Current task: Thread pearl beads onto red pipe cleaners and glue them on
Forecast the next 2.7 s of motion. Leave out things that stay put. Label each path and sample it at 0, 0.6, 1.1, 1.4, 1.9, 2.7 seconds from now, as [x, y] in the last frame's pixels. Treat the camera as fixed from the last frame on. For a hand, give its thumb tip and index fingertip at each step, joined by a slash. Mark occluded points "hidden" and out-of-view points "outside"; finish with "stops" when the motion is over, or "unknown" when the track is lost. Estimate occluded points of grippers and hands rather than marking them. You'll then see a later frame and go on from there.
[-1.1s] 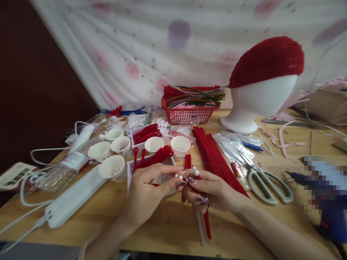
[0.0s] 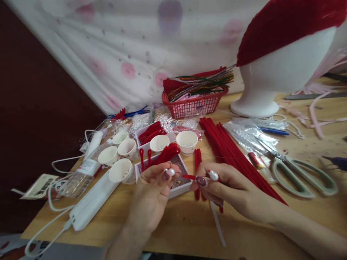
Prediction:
short red pipe cleaner with pearl tip: [169, 173] [179, 174] [183, 180] [184, 184] [186, 188] [184, 190]
short red pipe cleaner with pearl tip: [203, 177] [202, 177] [202, 182] [204, 189] [206, 193] [206, 197]
left hand: [172, 172]/[164, 166] [182, 173]/[174, 167] [185, 182]/[181, 174] [188, 188]/[180, 181] [189, 193]/[185, 186] [193, 199]/[190, 189]
right hand: [195, 181]/[205, 195] [199, 183]/[214, 194] [200, 186]/[207, 200] [204, 190]/[208, 203] [207, 192]/[206, 205] [210, 198]/[207, 210]

